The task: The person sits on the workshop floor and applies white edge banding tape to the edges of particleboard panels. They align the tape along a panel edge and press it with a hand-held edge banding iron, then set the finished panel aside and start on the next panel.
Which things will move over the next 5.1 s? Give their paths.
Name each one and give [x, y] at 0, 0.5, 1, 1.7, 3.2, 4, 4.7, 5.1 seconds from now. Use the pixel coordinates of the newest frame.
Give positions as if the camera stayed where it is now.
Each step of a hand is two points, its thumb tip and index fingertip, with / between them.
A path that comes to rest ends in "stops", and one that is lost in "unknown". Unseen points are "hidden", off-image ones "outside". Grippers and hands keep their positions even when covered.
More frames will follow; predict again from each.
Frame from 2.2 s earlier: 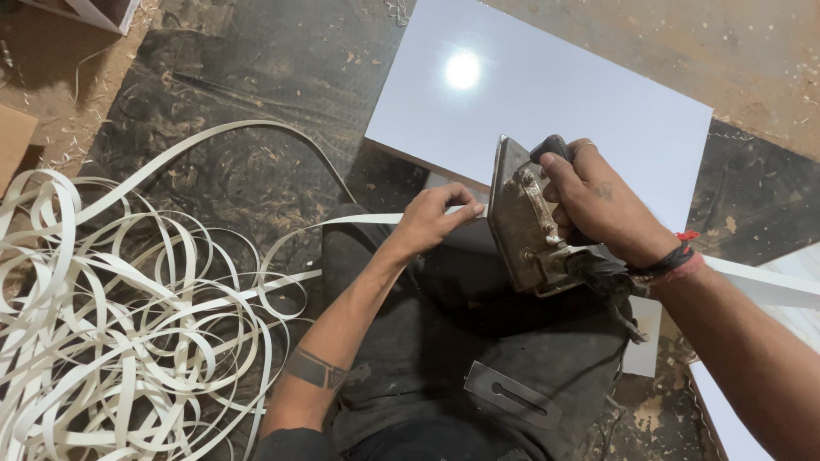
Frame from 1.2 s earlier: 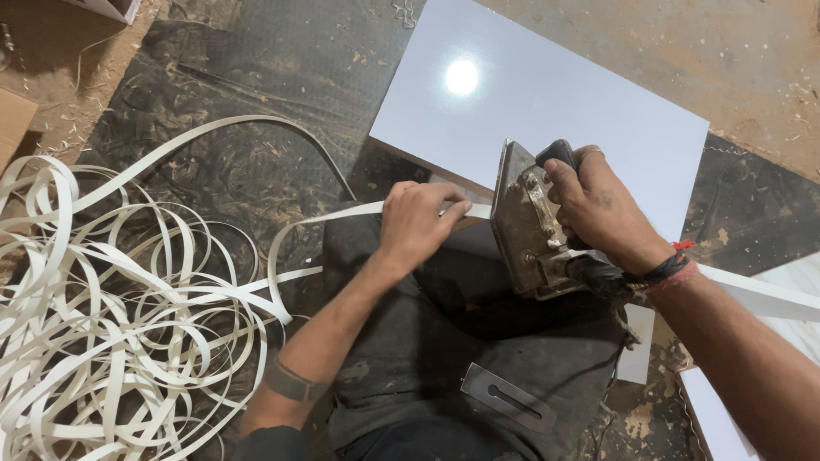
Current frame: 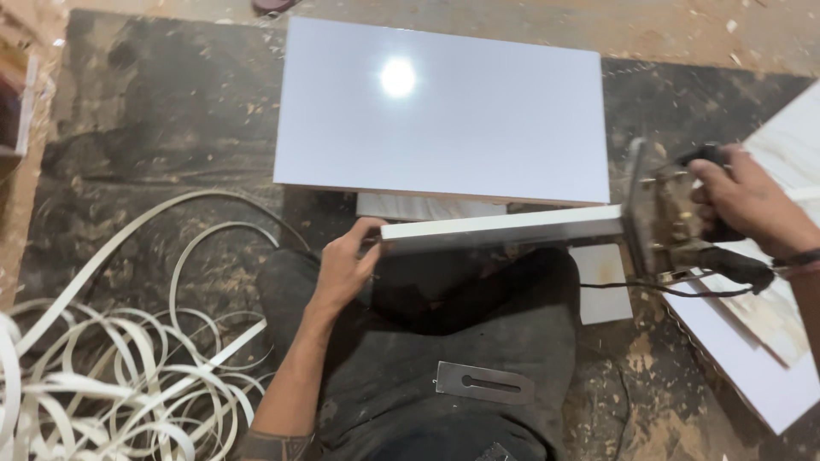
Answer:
metal iron with black handle: [673, 215] [670, 432] [607, 293] stops
white laminated panel: [602, 225] [625, 213] [648, 210] [632, 205] [585, 214] [506, 217] [413, 224] [400, 230]
slotted metal blade: [484, 383] [484, 383] [484, 383] [484, 383] [484, 383] [484, 383] [455, 377] [529, 344]
left hand: [383, 242]/[382, 224] [380, 250]/[369, 225] [373, 255]/[369, 233] [375, 250]/[372, 232] [390, 240]/[377, 209] [418, 223]/[424, 216] [462, 259]/[475, 205] [589, 248]/[628, 207]
right hand: [696, 167]/[700, 173] [664, 376]/[677, 376] [611, 267]/[622, 263] [645, 354]/[653, 354] [495, 186]/[494, 176] [577, 206]/[571, 189] [464, 390]/[462, 359] [559, 318]/[558, 287]

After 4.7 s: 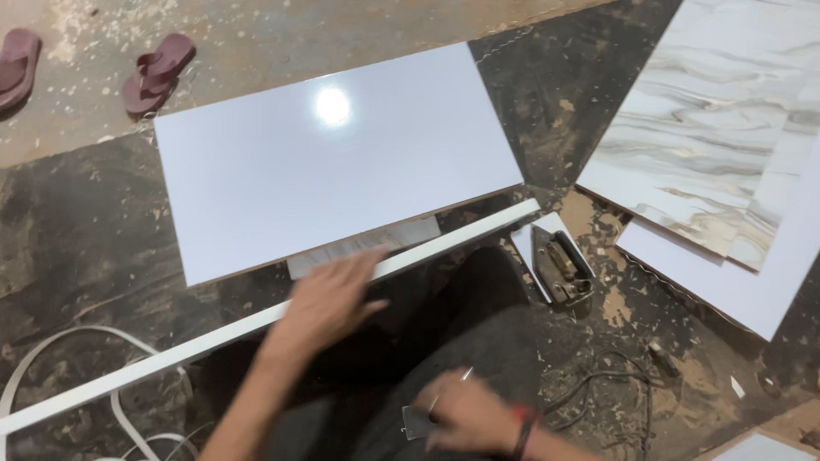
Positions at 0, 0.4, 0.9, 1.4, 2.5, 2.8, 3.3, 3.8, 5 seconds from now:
white laminated panel: [275, 318] [289, 310] [316, 302] [315, 305] [299, 314] [298, 312] [295, 310] [291, 312] [284, 327]
slotted metal blade: [423, 420] [479, 363] [558, 283] [559, 274] [561, 261] [560, 251] [562, 243] [550, 256] [597, 171]
left hand: [383, 303]/[375, 246] [505, 245]/[524, 193] [507, 244]/[529, 197] [496, 241]/[526, 195] [498, 242]/[528, 199] [496, 243]/[527, 198] [494, 245]/[527, 196] [506, 243]/[519, 201] [349, 309]/[343, 283]
right hand: [441, 426]/[429, 395] [501, 325]/[496, 289] [569, 261]/[532, 243] [555, 249]/[533, 230] [554, 242]/[532, 245] [553, 231]/[539, 249] [546, 214]/[540, 242] [557, 249]/[556, 236] [579, 198]/[547, 205]

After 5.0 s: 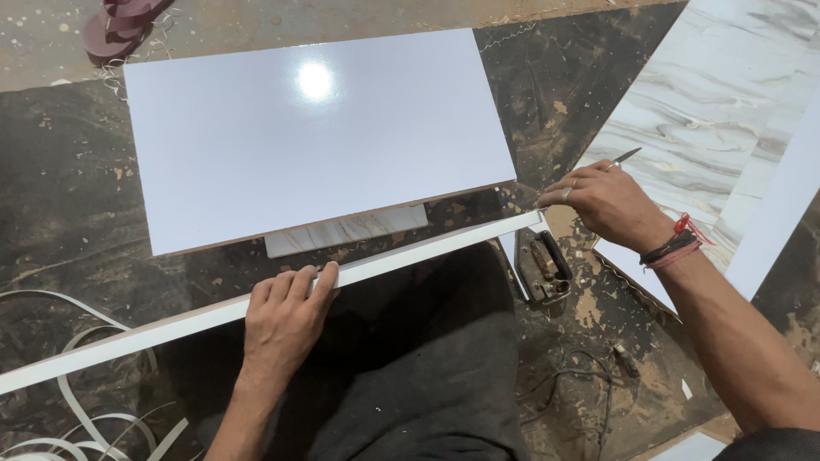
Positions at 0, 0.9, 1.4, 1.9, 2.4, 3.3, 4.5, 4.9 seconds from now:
white laminated panel: [263, 305] [263, 304] [258, 303] [253, 307] [268, 290] [263, 293] [254, 295] [276, 287]
slotted metal blade: [596, 173] [597, 162] [596, 159] [518, 189] hidden hidden [258, 233] [15, 273]
left hand: [333, 291]/[330, 263] [334, 289]/[331, 263] [336, 287]/[331, 261] [325, 288]/[334, 266] [151, 345]/[104, 303] [80, 360]/outside [94, 349]/outside [91, 340]/outside
right hand: [574, 198]/[541, 202] [576, 203]/[542, 207] [571, 198]/[543, 202] [490, 222]/[472, 226] [452, 219]/[420, 226] [437, 211]/[417, 225] [229, 278]/[202, 291] outside

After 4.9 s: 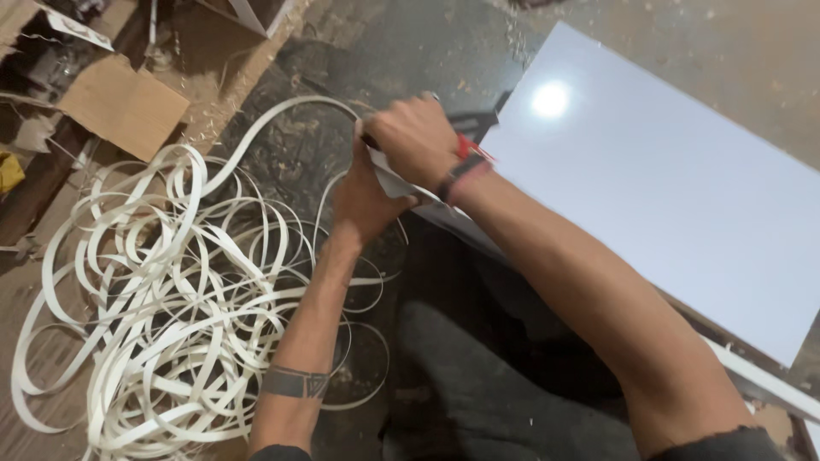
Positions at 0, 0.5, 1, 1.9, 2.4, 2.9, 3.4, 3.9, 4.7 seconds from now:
white laminated panel: [577, 284] [595, 286] [558, 289] [525, 293] [538, 298] [615, 347] [652, 447] outside outside
slotted metal blade: [451, 131] [451, 139] hidden hidden [500, 428] stops
left hand: [424, 201]/[353, 124] [425, 206]/[364, 139] [448, 233]/[451, 220] [314, 192]/[310, 177] [475, 123]/[456, 144] [727, 143]/[700, 134] [565, 293]/[558, 272] outside/[587, 442] outside
right hand: [391, 143]/[384, 146] [392, 154]/[374, 147] [697, 347]/[667, 325] outside/[713, 456] [653, 402]/[615, 368] [709, 430]/[686, 404] outside outside outside

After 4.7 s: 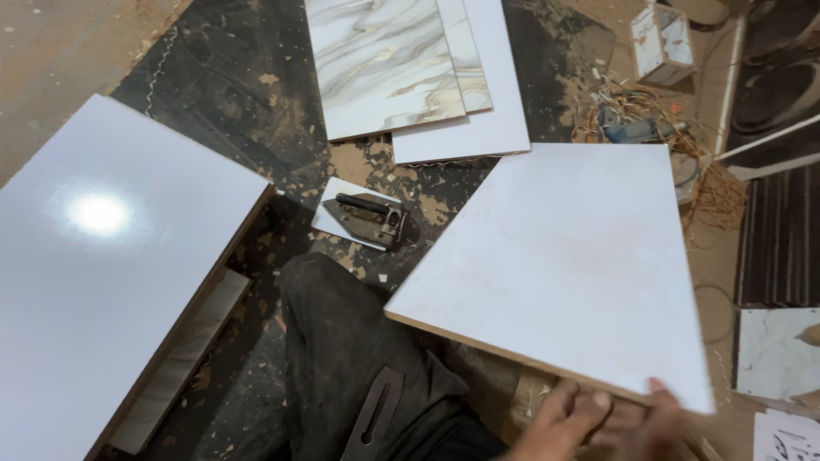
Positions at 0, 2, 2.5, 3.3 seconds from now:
white laminated panel: [570, 269] [671, 233] [606, 103] [594, 74]
left hand: [599, 397]/[593, 398] [443, 406]/[452, 400] [405, 412]/[410, 403] [365, 382]/[371, 383]
right hand: [672, 386]/[670, 374] [797, 286]/[814, 279] [653, 176]/[670, 168] [601, 153]/[616, 143]

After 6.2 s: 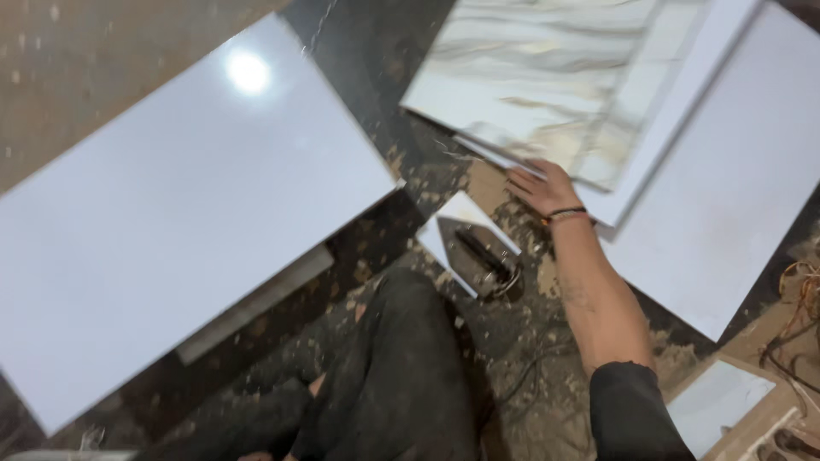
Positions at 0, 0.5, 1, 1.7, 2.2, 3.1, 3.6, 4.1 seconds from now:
white laminated panel: [179, 218] [179, 218] [179, 218] [179, 218] [117, 255] [149, 363] outside outside
stack of marble-patterned and white panels: [577, 83] [539, 64] [531, 44] hidden hidden [213, 195] stops
right hand: [528, 147]/[510, 155] [596, 186]/[625, 196] [524, 181]/[553, 165] [259, 262]/[203, 248] [266, 272]/[212, 252] [308, 335]/[248, 322] [226, 387]/[209, 374] outside/[127, 436]

